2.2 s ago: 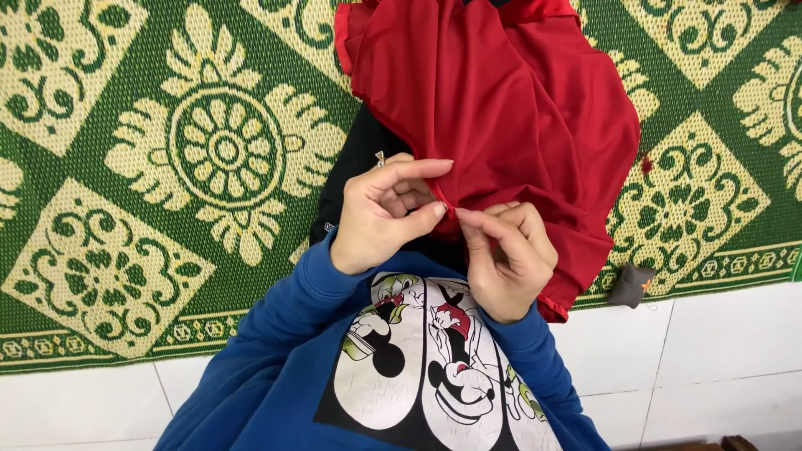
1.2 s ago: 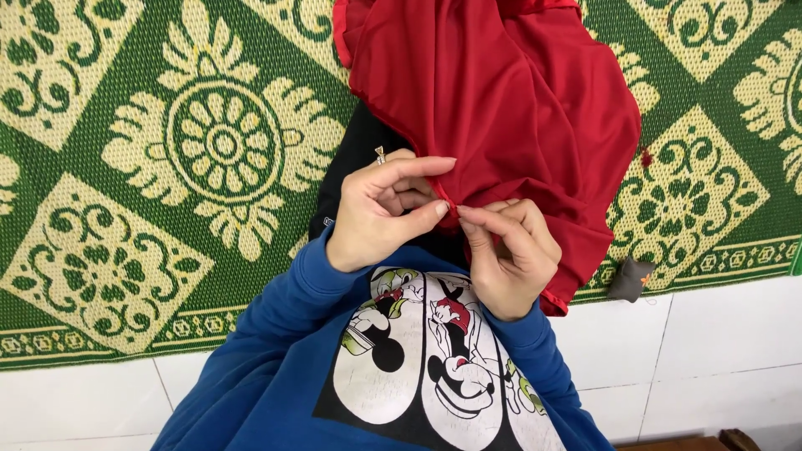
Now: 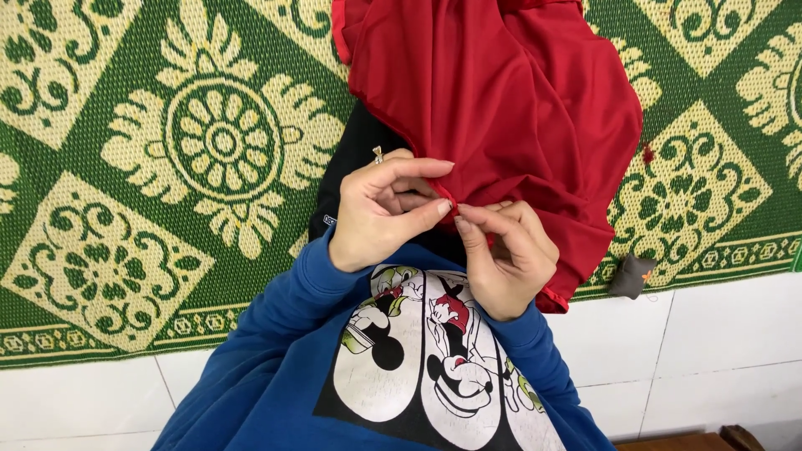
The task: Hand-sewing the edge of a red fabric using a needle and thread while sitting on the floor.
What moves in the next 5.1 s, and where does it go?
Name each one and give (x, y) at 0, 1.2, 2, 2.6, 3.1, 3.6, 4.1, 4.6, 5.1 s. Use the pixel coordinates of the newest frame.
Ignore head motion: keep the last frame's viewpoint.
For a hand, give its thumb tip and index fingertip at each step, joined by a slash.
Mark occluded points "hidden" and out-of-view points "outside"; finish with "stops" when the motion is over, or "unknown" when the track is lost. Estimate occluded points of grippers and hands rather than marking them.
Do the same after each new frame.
sewing needle with red thread: (455, 212) (459, 205) (458, 206) (457, 205) (456, 206) (452, 202) (455, 193) (458, 185) (458, 179)
left hand: (448, 207)/(445, 164) (440, 188)/(440, 150) (448, 200)/(448, 155) (442, 195)/(441, 155) (446, 197)/(441, 148) (445, 201)/(441, 154) (453, 195)/(456, 157) (453, 178)/(456, 156) (450, 171)/(452, 150)
right hand: (459, 214)/(464, 209) (464, 206)/(464, 197) (466, 203)/(465, 203) (466, 205)/(464, 199) (460, 205)/(461, 200) (458, 200)/(461, 199) (452, 185)/(461, 193) (464, 179)/(466, 186) (464, 177)/(463, 182)

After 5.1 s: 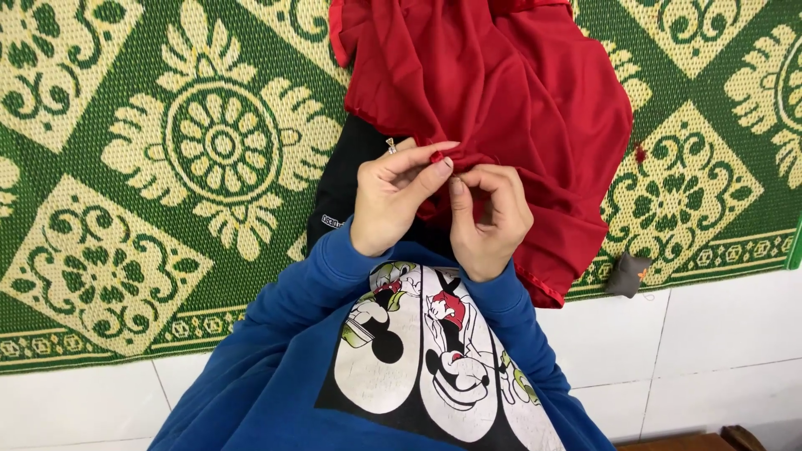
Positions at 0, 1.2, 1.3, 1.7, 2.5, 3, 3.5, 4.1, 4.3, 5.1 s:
red fabric garment: (504, 115) (500, 124) (500, 126) (510, 135) (510, 139) (505, 126) (513, 133) (519, 142) (512, 143) (524, 142)
sewing needle with red thread: (452, 175) (567, 111) (576, 103) (776, 67) outside (523, 242) (564, 257) (596, 276) (575, 263) (523, 223)
left hand: (445, 168)/(447, 148) (459, 209)/(457, 162) (452, 207)/(451, 165) (439, 207)/(441, 171) (433, 193)/(432, 182) (452, 174)/(476, 169) (402, 80)/(420, 76) outside (447, 23)/outside (499, 203)/(493, 160)
right hand: (458, 173)/(458, 178) (582, 111)/(569, 121) (579, 111)/(570, 118) (765, 80)/(776, 59) outside/(783, 86) (521, 231)/(532, 241) (579, 245)/(576, 263) (612, 275)/(617, 277) (581, 262)/(582, 256) (523, 223)/(529, 216)

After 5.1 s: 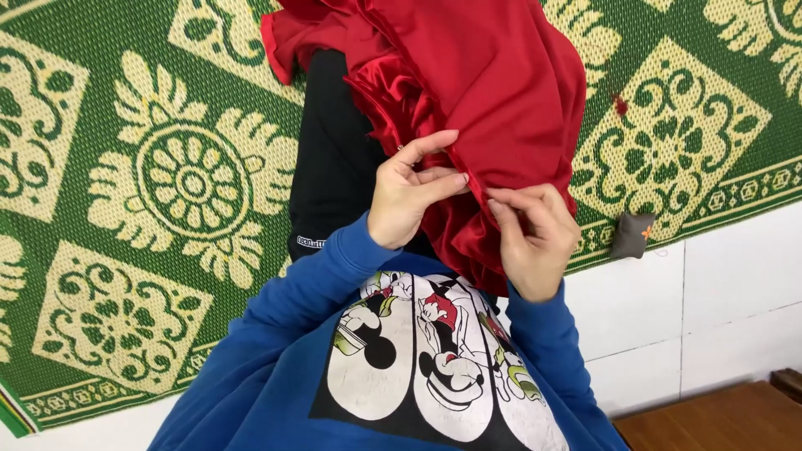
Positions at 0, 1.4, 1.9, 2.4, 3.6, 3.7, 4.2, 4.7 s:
sewing needle with red thread: (487, 198) (461, 208) (460, 208) (462, 205) (457, 201) stops
left hand: (463, 181)/(450, 138) (457, 200)/(454, 164) (457, 199)/(457, 159) (458, 199)/(461, 159) (452, 190)/(451, 152) stops
right hand: (489, 198)/(491, 190) (468, 212)/(467, 201) (467, 209)/(469, 202) (470, 203)/(470, 200) (463, 205)/(464, 196) (464, 205)/(464, 195) (471, 198)/(467, 196) (460, 202)/(465, 198)

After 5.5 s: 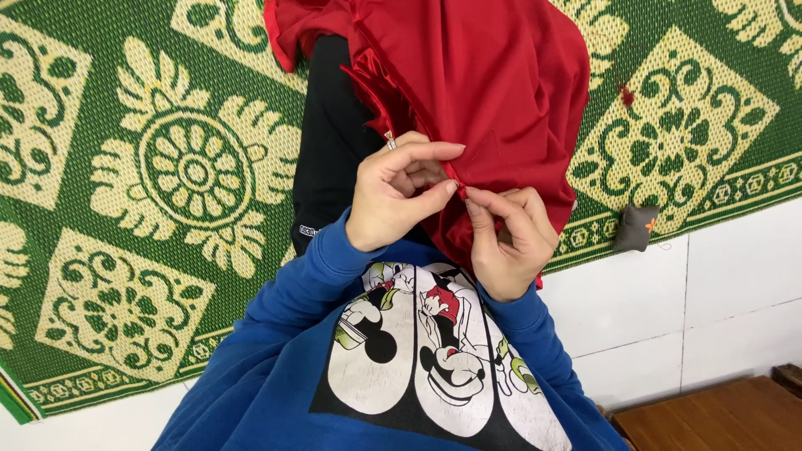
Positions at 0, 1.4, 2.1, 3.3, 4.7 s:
red fabric garment: (479, 105) (469, 77) (464, 75) (457, 84) (464, 116)
sewing needle with red thread: (465, 195) (464, 194) (469, 192) (491, 182) (558, 132)
left hand: (457, 183)/(457, 146) (459, 190)/(456, 137) (471, 197)/(461, 132) (479, 206)/(493, 169) (485, 207)/(478, 141)
right hand: (473, 196)/(473, 190) (468, 186)/(472, 192) (465, 185)/(468, 190) (489, 177)/(497, 184) (565, 124)/(566, 131)

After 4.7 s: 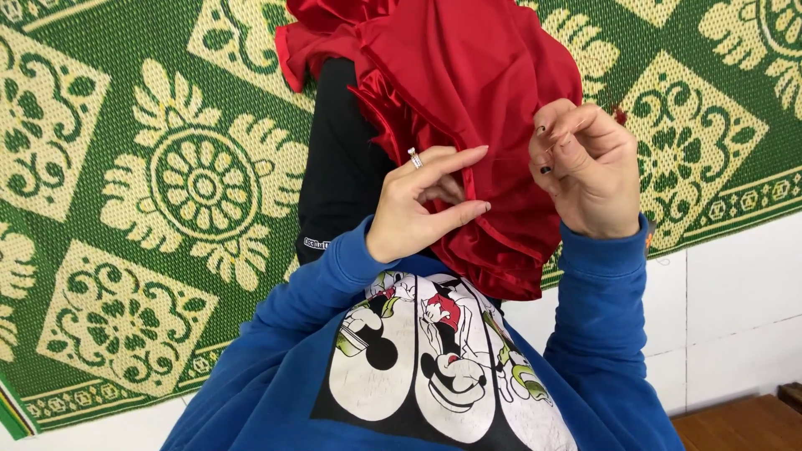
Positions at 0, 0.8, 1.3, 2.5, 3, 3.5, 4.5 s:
red fabric garment: (466, 123) (469, 121) (469, 121) (471, 131) (476, 137) stops
sewing needle with red thread: (553, 138) (497, 156) (520, 144) (737, 52) hidden hidden (588, 144)
left hand: (486, 207)/(479, 145) (486, 164)/(497, 160) (442, 158)/(456, 164) (472, 225)/(478, 155) (475, 225)/(486, 161) (469, 214)/(477, 148) (445, 102)/(449, 97)
right hand: (559, 129)/(560, 136) (500, 150)/(502, 152) (530, 137)/(530, 144) (710, 92)/(729, 78) unknown

